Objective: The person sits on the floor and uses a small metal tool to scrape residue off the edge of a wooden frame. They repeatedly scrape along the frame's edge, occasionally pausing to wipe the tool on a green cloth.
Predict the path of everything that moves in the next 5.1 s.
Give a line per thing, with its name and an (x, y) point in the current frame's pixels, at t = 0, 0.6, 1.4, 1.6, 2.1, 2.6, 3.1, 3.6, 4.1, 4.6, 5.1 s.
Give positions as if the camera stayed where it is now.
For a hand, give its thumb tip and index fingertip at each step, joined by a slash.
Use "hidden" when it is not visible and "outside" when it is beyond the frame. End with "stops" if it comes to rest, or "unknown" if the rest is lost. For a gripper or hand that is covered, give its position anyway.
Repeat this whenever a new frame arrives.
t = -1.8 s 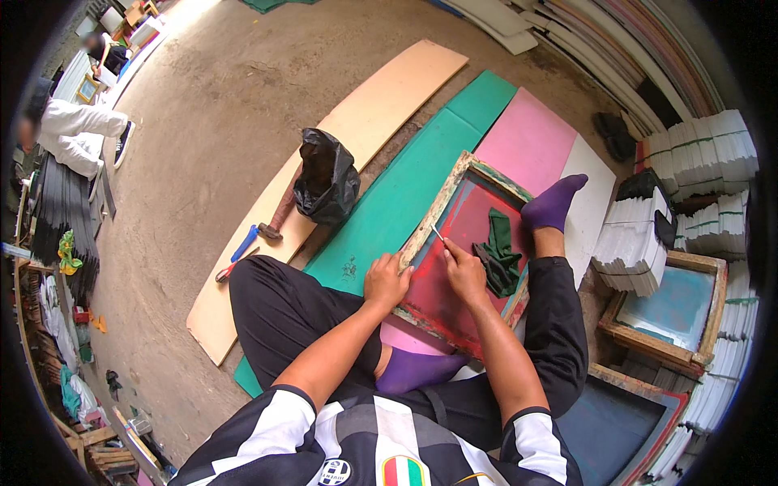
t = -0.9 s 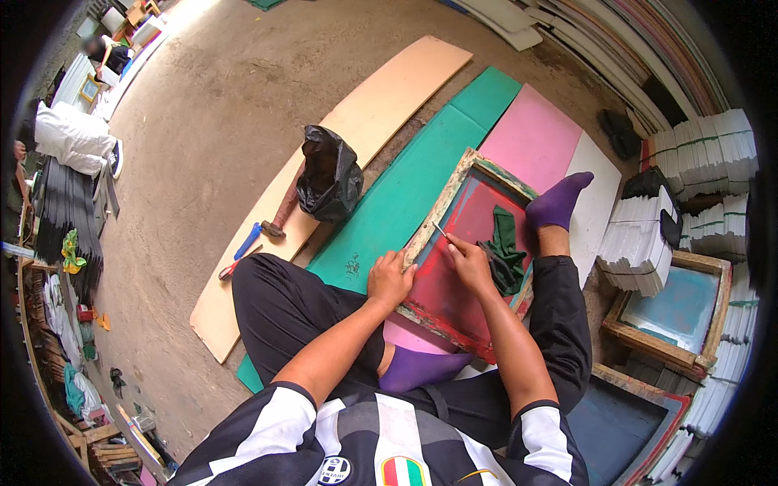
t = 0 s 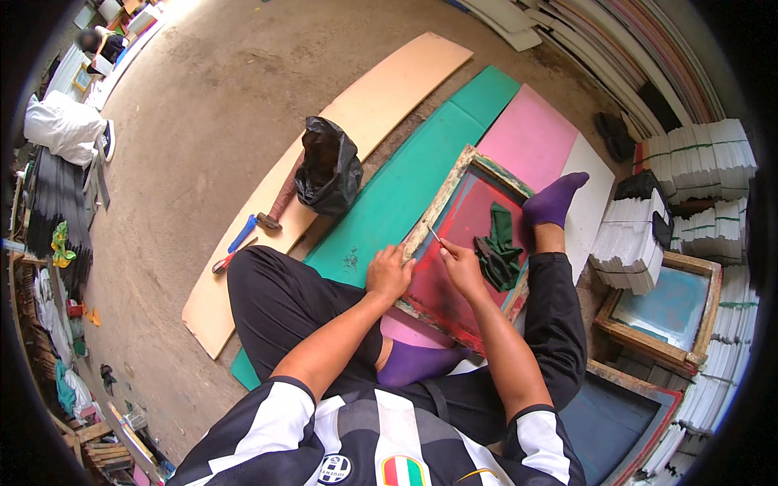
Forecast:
red-handled screwdriver: (440, 242) (435, 257) (435, 259) (432, 261) (422, 278) (420, 273) (424, 281) (465, 276) (440, 296) stops
black pliers: hidden hidden hidden hidden hidden hidden hidden hidden hidden (484, 258) (498, 271)
left hand: (414, 262)/(404, 245) (410, 261)/(399, 247) (413, 261)/(403, 247) (411, 262)/(400, 247) (406, 273)/(395, 255) (404, 272)/(395, 255) (407, 272)/(397, 254) (398, 274)/(388, 250) (381, 262)/(364, 247) (396, 293)/(383, 271) (399, 294)/(390, 267)
right hand: (443, 250)/(443, 237) (437, 260)/(438, 247) (437, 259)/(435, 250) (440, 254)/(432, 252) (432, 271)/(432, 259) (431, 271)/(432, 258) (435, 266)/(430, 256) (467, 266)/(477, 258) (438, 235)/(443, 226) (479, 267)/(496, 254) (494, 283)/(507, 269)

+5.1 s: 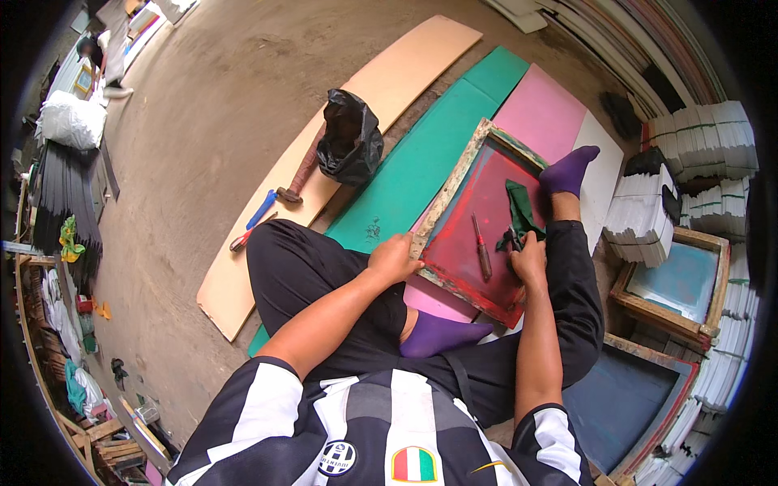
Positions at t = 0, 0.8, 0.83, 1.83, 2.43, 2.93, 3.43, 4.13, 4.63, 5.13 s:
black pliers: (515, 242) (511, 243) (510, 242) (436, 242) (436, 239) (440, 238) (420, 243) (447, 245) (441, 242) (443, 239)
left hand: (421, 266)/(410, 239) (423, 265)/(409, 243) (423, 265)/(409, 243) (425, 267)/(411, 244) (424, 266)/(412, 245) (425, 265)/(413, 245) (400, 215)/(394, 218) (387, 222)/(375, 226) (397, 225)/(385, 229) (428, 243)/(412, 240)
right hand: (513, 253)/(524, 240) (507, 246)/(514, 243) (503, 246)/(509, 244) (445, 253)/(447, 244) (439, 250)/(447, 244) (440, 251)/(445, 250) (411, 250)/(414, 251) (449, 255)/(456, 251) (448, 253)/(451, 252) (436, 252)/(454, 246)

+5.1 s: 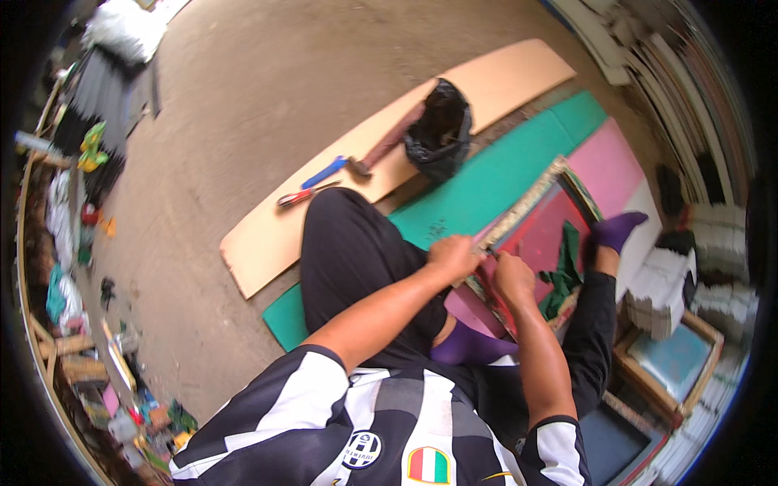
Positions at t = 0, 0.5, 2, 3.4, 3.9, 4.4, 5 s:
black pliers: (495, 256) (498, 260) (486, 271) (500, 258) (492, 256) (494, 258) (498, 260)
left hand: (480, 256)/(464, 249) (473, 254)/(463, 247) (456, 242)/(447, 243) stops
right hand: (485, 267)/(501, 266) (491, 269)/(494, 274) (490, 257)/(479, 263) (492, 262)/(494, 262) (492, 264)/(496, 263) (486, 262)/(486, 261) (492, 256)/(489, 260)

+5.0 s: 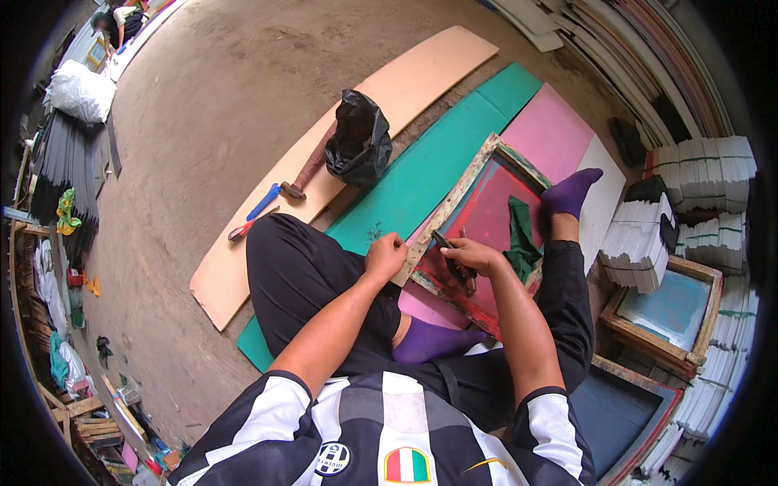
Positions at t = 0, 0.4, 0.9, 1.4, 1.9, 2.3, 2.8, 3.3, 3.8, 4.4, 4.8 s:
black pliers: (449, 252) (448, 248) (455, 250) (455, 259) (443, 258) (440, 253) (446, 245) (442, 252) (443, 251) (438, 245) (423, 245)
left hand: (404, 245)/(400, 245) (404, 245)/(399, 246) (422, 239)/(417, 237) (425, 235)/(420, 231) (420, 233)/(416, 227) (407, 240)/(404, 237) (411, 241)/(408, 238) (411, 242)/(409, 240) (412, 242)/(409, 239) (412, 240)/(409, 237) (406, 228)/(407, 238)
right hand: (441, 249)/(441, 253) (444, 252)/(446, 252) (451, 250)/(450, 253) (448, 267)/(444, 255) (439, 267)/(434, 257) (438, 260)/(431, 252) (443, 254)/(439, 249) (441, 249)/(436, 257) (438, 253)/(436, 260) (440, 255)/(448, 254) (427, 259)/(435, 251)

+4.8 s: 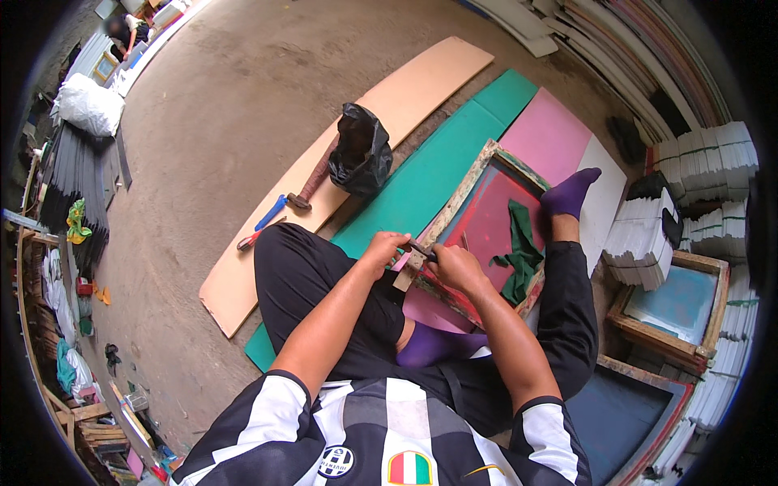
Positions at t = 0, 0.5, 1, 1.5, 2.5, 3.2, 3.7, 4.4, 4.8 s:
black pliers: (425, 252) (444, 257) (445, 252) (443, 249) (428, 250) (453, 244) (450, 242) (425, 248) (446, 246)
left hand: (409, 235)/(410, 245) (380, 236)/(372, 240) (395, 241)/(389, 244) (406, 244)/(399, 247) (398, 234)/(397, 241) (425, 253)/(413, 247) (425, 256)/(414, 248) (410, 231)/(411, 239) (393, 236)/(388, 240)
right hand: (429, 265)/(438, 257) (437, 257)/(442, 264) (440, 254)/(442, 260) (437, 255)/(441, 264) (429, 260)/(436, 257) (450, 254)/(458, 257) (452, 253)/(460, 255) (434, 262)/(441, 255) (438, 253)/(446, 257)

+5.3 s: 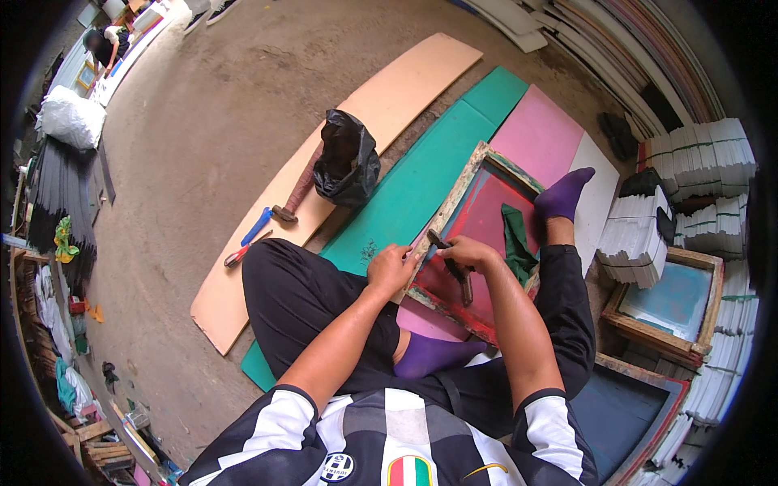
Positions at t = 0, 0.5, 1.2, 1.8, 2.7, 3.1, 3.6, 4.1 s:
black pliers: (444, 249) (443, 243) (414, 253) (436, 255) (436, 244) (413, 252) (417, 253) (436, 251)
left hand: (418, 255)/(410, 249) (419, 255)/(411, 251) (398, 236)/(400, 243) (385, 249)/(375, 246) (399, 245)/(391, 245) (398, 233)/(403, 241) (382, 238)/(378, 243) (378, 242)/(372, 239)
right hand: (437, 254)/(444, 258) (444, 253)/(451, 259) (420, 264)/(428, 259) (441, 240)/(426, 249) (434, 253)/(443, 252) (420, 265)/(428, 259) (414, 264)/(420, 260) (440, 237)/(427, 245)

